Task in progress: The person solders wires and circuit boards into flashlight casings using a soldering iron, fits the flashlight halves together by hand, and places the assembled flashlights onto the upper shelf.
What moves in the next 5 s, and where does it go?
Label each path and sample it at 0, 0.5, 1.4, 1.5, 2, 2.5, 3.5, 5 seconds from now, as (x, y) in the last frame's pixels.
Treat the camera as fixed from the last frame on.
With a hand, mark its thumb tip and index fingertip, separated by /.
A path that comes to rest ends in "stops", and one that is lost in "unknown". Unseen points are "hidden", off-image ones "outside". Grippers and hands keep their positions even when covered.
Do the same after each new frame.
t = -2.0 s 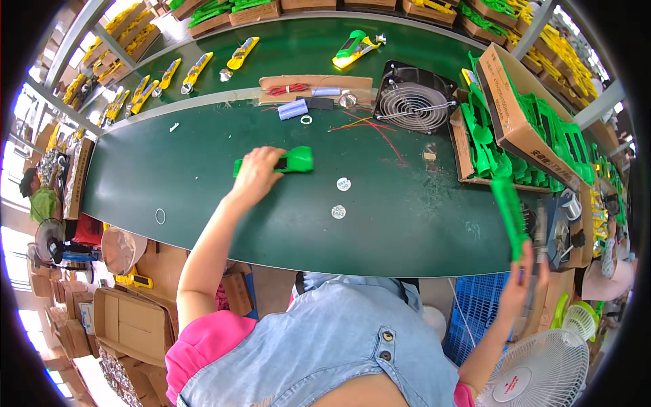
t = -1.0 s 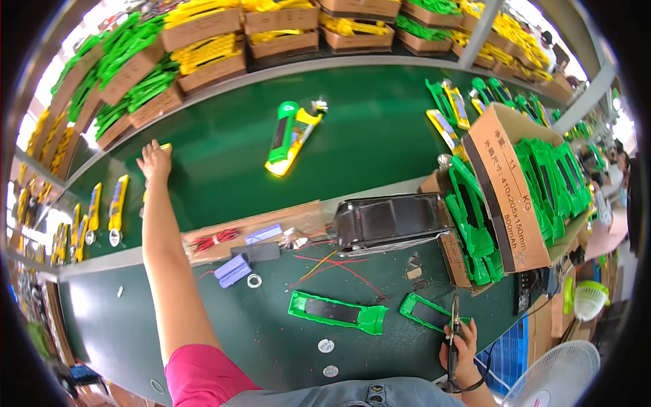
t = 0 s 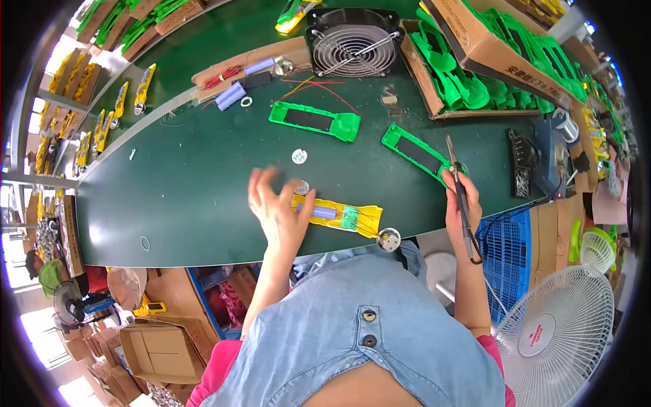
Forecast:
green flashlight casing half with solar panel: (421, 156) (392, 195) (375, 201) (375, 200) (374, 199) (375, 200) (384, 203) (358, 194)
soldering iron: (461, 195) (438, 225) (419, 203) (418, 201) (421, 202) (422, 204) (441, 217) (439, 207)
left hand: (309, 194)/(299, 188) (363, 212)/(375, 204) (338, 193)/(347, 190) (338, 193)/(347, 190) (343, 190)/(344, 189) (345, 190)/(345, 190) (353, 196)/(359, 191) (364, 199)/(368, 199)
right hand: (454, 191)/(459, 177) (427, 223)/(435, 208) (410, 201)/(410, 194) (409, 200)/(408, 193) (411, 201)/(410, 194) (413, 204)/(413, 195) (417, 228)/(437, 203) (428, 208)/(431, 199)

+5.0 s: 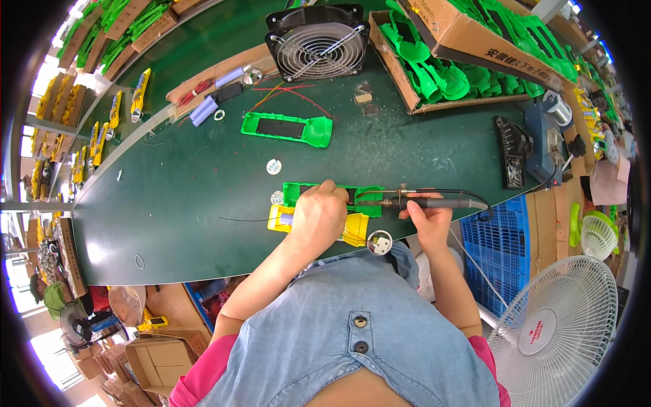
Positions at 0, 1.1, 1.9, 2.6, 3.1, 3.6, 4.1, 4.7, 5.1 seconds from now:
green flashlight casing half with solar panel: (333, 197) (333, 197) (333, 189) (335, 192) (335, 192) (335, 192) (335, 192) (335, 188) (335, 177)
soldering iron: (420, 202) (385, 218) (388, 209) (439, 199) (426, 192) (426, 223) (387, 214) (386, 206) (402, 224)
yellow flashlight half with battery and circuit board: (317, 224) (317, 224) (324, 217) (323, 219) (323, 219) (323, 219) (323, 219) (326, 217) (328, 208)
left hand: (341, 201)/(344, 200) (341, 200)/(344, 198) (322, 217)/(314, 207) (346, 194)/(348, 193) (345, 195)/(348, 193) (344, 195)/(347, 193) (345, 196)/(345, 197) (344, 221)/(343, 214) (342, 218)/(339, 212)
right hand: (409, 204)/(412, 194) (361, 248)/(382, 199) (366, 236)/(382, 188) (427, 199)/(429, 186) (412, 192)/(414, 183) (405, 223)/(414, 206) (364, 237)/(381, 196) (367, 231)/(383, 189) (382, 233)/(391, 215)

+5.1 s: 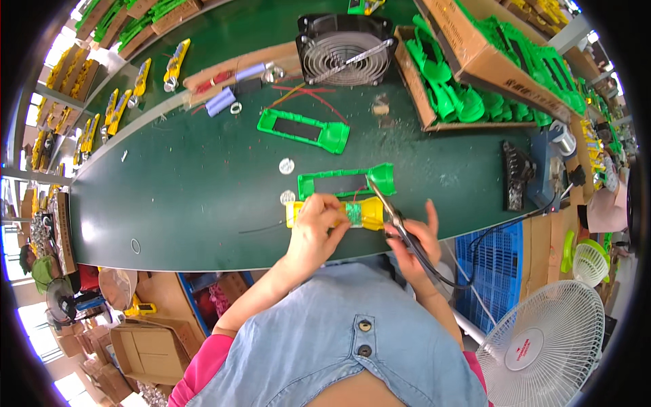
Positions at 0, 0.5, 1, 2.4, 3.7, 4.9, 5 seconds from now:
soldering iron: (406, 236) (420, 249) (420, 246) (423, 247) (421, 248) (467, 229) (472, 233)
left hand: (348, 225)/(347, 219) (343, 224)/(341, 221) (344, 220)/(342, 217) (326, 238)/(338, 222) (336, 234)/(351, 223) (298, 175)/(307, 162) (301, 186)/(309, 176)
right hand: (386, 243)/(396, 226) (404, 247)/(415, 237) (406, 245)/(416, 233) (412, 249)/(422, 235) (406, 245)/(414, 235) (464, 224)/(473, 215) (465, 222)/(473, 214)

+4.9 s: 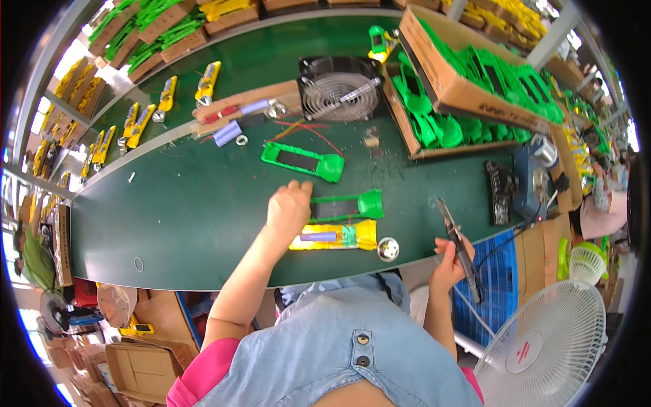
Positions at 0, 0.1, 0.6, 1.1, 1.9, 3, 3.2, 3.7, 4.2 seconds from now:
green flashlight casing half with solar panel: (303, 162) (303, 162) (303, 162) (308, 175) (361, 194) (374, 214) (369, 229) (362, 233) (358, 235)
green flashlight casing half with solar panel: (341, 208) (342, 208) (278, 162) (188, 81) (221, 70) stops
soldering iron: (459, 247) (463, 251) (427, 221) (354, 198) (400, 235) (419, 244) (416, 248) (416, 242) (406, 230)
yellow flashlight half with battery and circuit board: (333, 236) (333, 236) (290, 181) (199, 84) (230, 75) stops
yellow flashlight half with battery and circuit board: (207, 81) (207, 81) (207, 81) (207, 81) (288, 157) (334, 244) (340, 252) stops
left hand: (300, 202)/(309, 190) (304, 212)/(311, 203) (266, 200)/(249, 183) (200, 96)/(185, 92) (266, 166)/(277, 145) (352, 247)/(353, 245) (347, 231)/(348, 230) (334, 227)/(336, 225) (333, 229)/(333, 229)
right hand: (455, 242)/(463, 234) (456, 241)/(463, 234) (411, 214)/(417, 204) (345, 210)/(348, 189) (392, 237)/(393, 211) (405, 240)/(416, 223) (402, 250)/(411, 230) (403, 243)/(409, 233) (394, 230)/(395, 224)

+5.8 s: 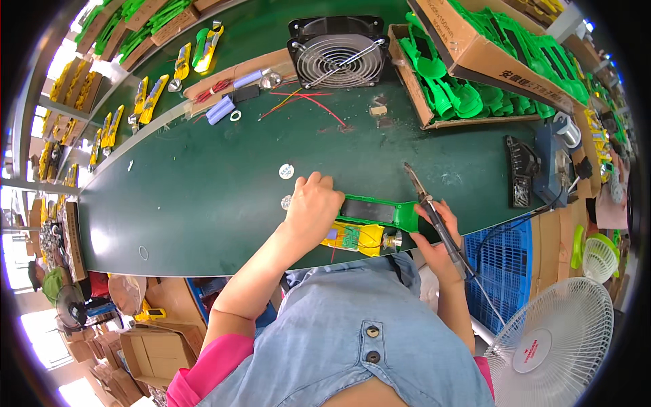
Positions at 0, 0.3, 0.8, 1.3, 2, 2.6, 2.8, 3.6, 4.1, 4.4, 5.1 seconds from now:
green flashlight casing half with solar panel: (372, 212) (374, 212) (361, 208) (352, 206) (352, 206) (352, 206) (352, 206) (353, 193) stops
soldering iron: (439, 224) (437, 223) (423, 217) (450, 218) (442, 219) (394, 232) (394, 232) (404, 219) (430, 256) stops
yellow flashlight half with battery and circuit board: (343, 236) (343, 236) (343, 236) (343, 236) (343, 236) (343, 236) (343, 236) (347, 223) stops
left hand: (332, 206)/(334, 207) (338, 213)/(344, 208) (366, 225)/(371, 222) (361, 210)/(363, 210) (360, 210)/(362, 210) (359, 211)/(362, 209) (359, 211)/(362, 210) (362, 232)/(364, 229) (357, 231)/(354, 228) stops
right hand: (417, 231)/(435, 205) (414, 232)/(433, 204) (403, 228)/(418, 200) (434, 220)/(439, 210) (429, 219)/(431, 211) (370, 259)/(388, 214) (370, 257)/(391, 214) (384, 241)/(393, 205) (422, 256)/(431, 245) stops

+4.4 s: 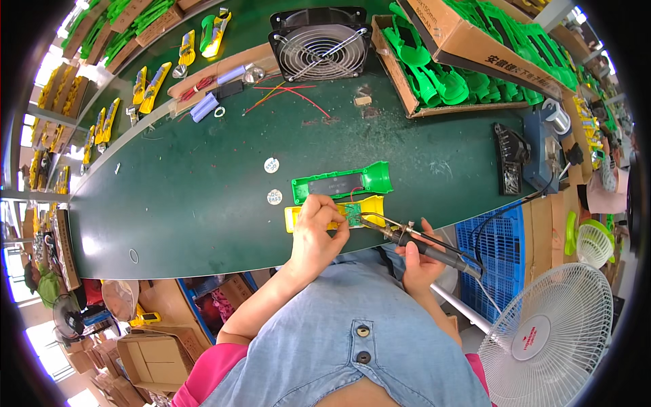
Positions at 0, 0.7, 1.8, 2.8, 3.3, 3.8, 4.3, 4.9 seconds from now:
green flashlight casing half with solar panel: (342, 183) (342, 183) (342, 183) (342, 183) (342, 183) (342, 183) (340, 179) (324, 195)
soldering iron: (421, 247) (422, 249) (421, 252) (427, 251) (425, 249) (432, 245) (471, 220) (471, 198)
left hand: (343, 221)/(341, 220) (343, 219)/(341, 217) (292, 244)/(290, 236) (341, 237)/(351, 222) (338, 237)/(349, 222) (338, 237)/(349, 224) (302, 181)/(308, 165) (302, 218)/(285, 208)
right hand: (409, 244)/(419, 231) (411, 245)/(421, 234) (408, 249)/(419, 240) (410, 248)/(419, 236) (405, 247)/(415, 236) (419, 242)/(428, 231) (460, 215)/(468, 203) (466, 188)/(475, 178)

